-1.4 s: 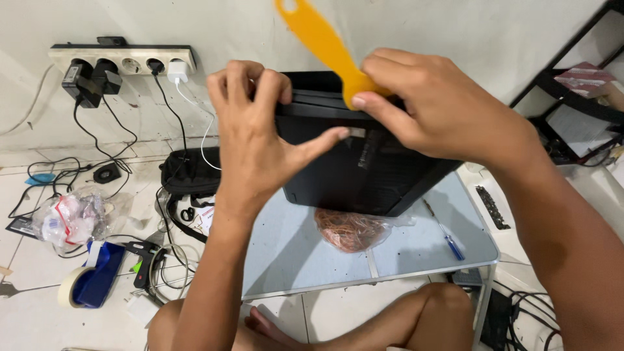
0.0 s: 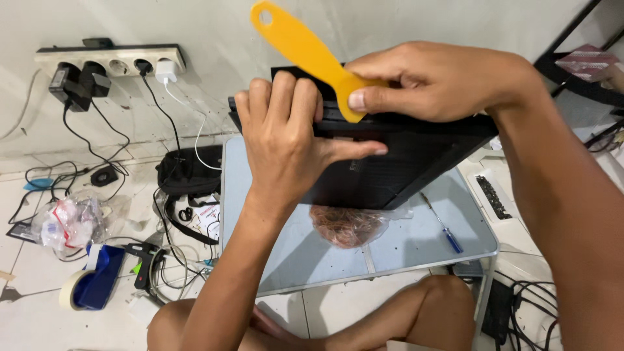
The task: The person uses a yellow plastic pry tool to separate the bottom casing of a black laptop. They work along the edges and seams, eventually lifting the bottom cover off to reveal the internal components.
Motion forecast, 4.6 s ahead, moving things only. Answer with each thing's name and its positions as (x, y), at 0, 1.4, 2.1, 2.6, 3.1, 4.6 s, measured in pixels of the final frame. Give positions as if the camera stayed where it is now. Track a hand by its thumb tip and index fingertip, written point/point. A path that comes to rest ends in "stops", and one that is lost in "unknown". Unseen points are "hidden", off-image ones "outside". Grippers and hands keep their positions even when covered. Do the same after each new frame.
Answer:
yellow plastic pry tool: (314, 59) (440, 51) (450, 47) (565, 97) (440, 194) (408, 206)
black laptop: (375, 154) (375, 156) (378, 154) (384, 147) (358, 153) (330, 144)
left hand: (390, 147)/(306, 123) (389, 142)/(320, 130) (393, 132)/(325, 118) (395, 121)/(334, 102) (383, 134)/(327, 113) (346, 129)/(284, 110)
right hand: (351, 103)/(371, 116) (443, 85)/(453, 110) (459, 85)/(454, 107) (509, 120)/(509, 95) (422, 193)/(418, 194) (396, 202)/(388, 204)

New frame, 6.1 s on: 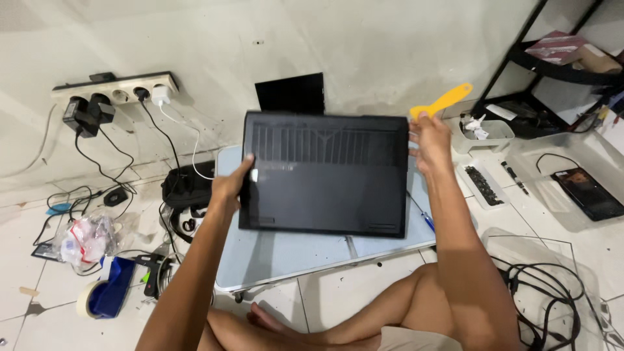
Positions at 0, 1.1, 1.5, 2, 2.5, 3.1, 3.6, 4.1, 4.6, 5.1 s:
yellow plastic pry tool: (441, 102) (388, 156) (391, 151) (391, 155) (424, 208) (395, 256) (412, 244) (411, 225) (396, 211) (383, 205)
black laptop: (325, 175) (305, 211) (304, 208) (303, 207) (300, 209) (299, 207) (298, 206) (300, 206) (297, 205) (294, 204)
left hand: (259, 154)/(236, 177) (222, 210)/(227, 220) (226, 216)/(226, 220) (229, 220)/(226, 218) (230, 221)/(237, 222) (234, 229)/(242, 234) (233, 238)/(239, 232) (238, 243)/(244, 240) (236, 243)/(243, 238) (235, 241)/(240, 235)
right hand: (422, 113)/(414, 117) (380, 163)/(375, 168) (379, 160)/(373, 164) (381, 168)/(376, 179) (408, 218)/(401, 232) (370, 254)/(368, 260) (389, 243)/(389, 255) (395, 235)/(396, 242) (394, 228)/(392, 232) (388, 222)/(387, 228)

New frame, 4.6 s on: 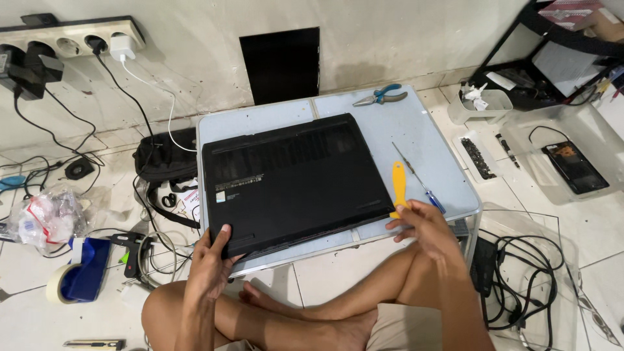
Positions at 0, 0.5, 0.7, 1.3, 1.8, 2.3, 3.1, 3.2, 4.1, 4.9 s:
yellow plastic pry tool: (399, 189) (386, 183) (384, 183) (384, 183) (385, 184) (386, 180) (381, 180) (380, 179) (380, 179) (376, 173)
left hand: (226, 226)/(234, 219) (225, 224)/(230, 216) (224, 223)/(229, 215) (200, 187)/(200, 196) (255, 130)/(250, 120) (283, 126)/(283, 126) (243, 232)/(202, 206) (249, 251)/(199, 212) (277, 236)/(235, 184) (324, 125)/(315, 122)
right hand: (397, 207)/(394, 211) (392, 201)/(389, 207) (390, 200)/(386, 205) (391, 197)/(389, 205) (390, 200)/(385, 208) (388, 192)/(384, 202) (381, 193)/(385, 207) (380, 194)/(380, 204) (374, 192)/(377, 189) (380, 189)/(377, 198)

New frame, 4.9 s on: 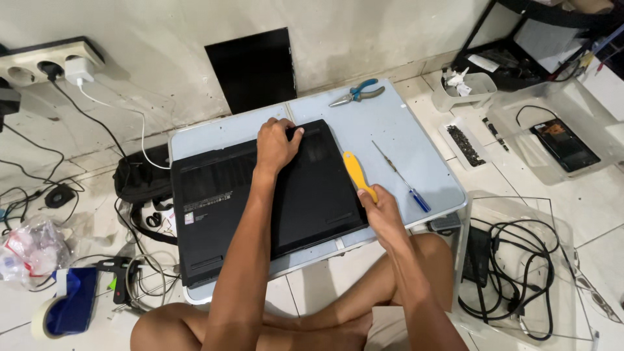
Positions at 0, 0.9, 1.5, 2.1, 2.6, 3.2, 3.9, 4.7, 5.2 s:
yellow plastic pry tool: (358, 176) (344, 165) (344, 164) (346, 144) (349, 149) (352, 145) (357, 147) (370, 170) (360, 182)
left hand: (301, 131)/(292, 128) (317, 134)/(307, 131) (190, 232)/(172, 229) (241, 261)/(178, 231) (240, 257)/(175, 234) (240, 257)/(175, 234) (237, 256)/(168, 238) (186, 237)/(176, 224) (184, 239)/(177, 225)
right hand: (362, 193)/(361, 202) (348, 180)/(348, 193) (351, 178)/(355, 188) (354, 159)/(365, 172) (355, 160)/(355, 169) (360, 159)/(363, 172) (361, 161)/(370, 179) (369, 184)/(382, 181) (353, 235)/(370, 207)

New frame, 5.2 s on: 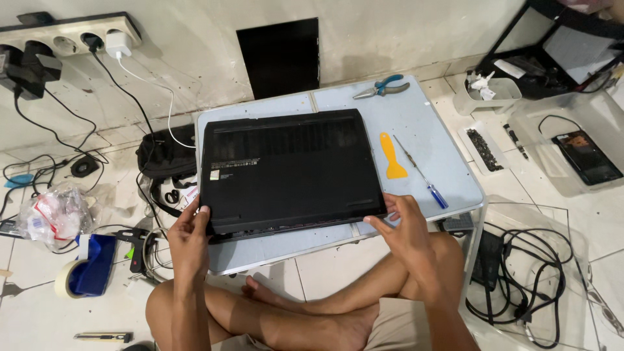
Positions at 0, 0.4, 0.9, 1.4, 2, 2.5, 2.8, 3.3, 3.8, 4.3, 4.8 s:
left hand: (205, 209)/(199, 197) (208, 210)/(202, 198) (206, 210)/(202, 201) (207, 214)/(203, 205) (199, 198)/(195, 188) (193, 192)/(190, 176) (200, 196)/(194, 182) (200, 195)/(193, 181) (198, 196)/(193, 183) (199, 203)/(194, 188) (202, 199)/(197, 186)
right hand: (368, 221)/(386, 195) (371, 219)/(388, 200) (375, 204)/(386, 202) (380, 198)/(385, 201) (377, 200)/(382, 204) (379, 200)/(381, 204) (378, 199)/(380, 204) (378, 199)/(380, 204) (377, 133)/(381, 144) (356, 100)/(360, 109) (365, 89)/(356, 112)

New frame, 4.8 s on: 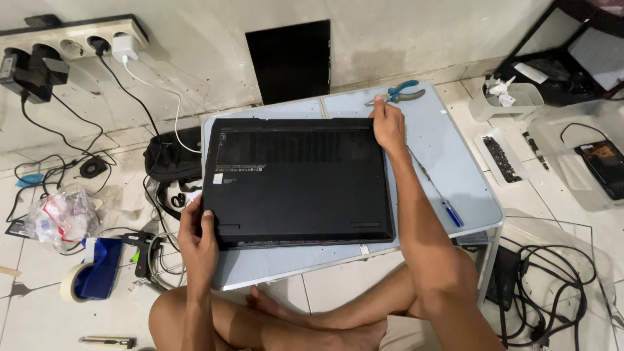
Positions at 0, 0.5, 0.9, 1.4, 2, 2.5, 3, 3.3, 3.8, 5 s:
yellow plastic pry tool: (406, 183) (406, 183) (406, 183) (406, 183) (430, 176) (421, 187) (416, 187) (410, 195) (431, 234) (398, 273)
left hand: (207, 212)/(202, 197) (248, 249)/(205, 196) (250, 244)/(205, 188) (227, 202)/(214, 151) (221, 195)/(203, 188) (236, 199)/(228, 190) (252, 209)/(249, 203) (262, 218)/(255, 205) (278, 228)/(268, 219) (300, 232)/(297, 229)
right hand: (379, 97)/(368, 120) (363, 109)/(372, 124) (371, 115)/(373, 122) (397, 141)/(398, 145) (400, 185)/(414, 176) (399, 181)/(408, 185) (405, 187)/(409, 183) (396, 186)/(402, 187) (409, 214)/(412, 205) (378, 225)/(373, 233)

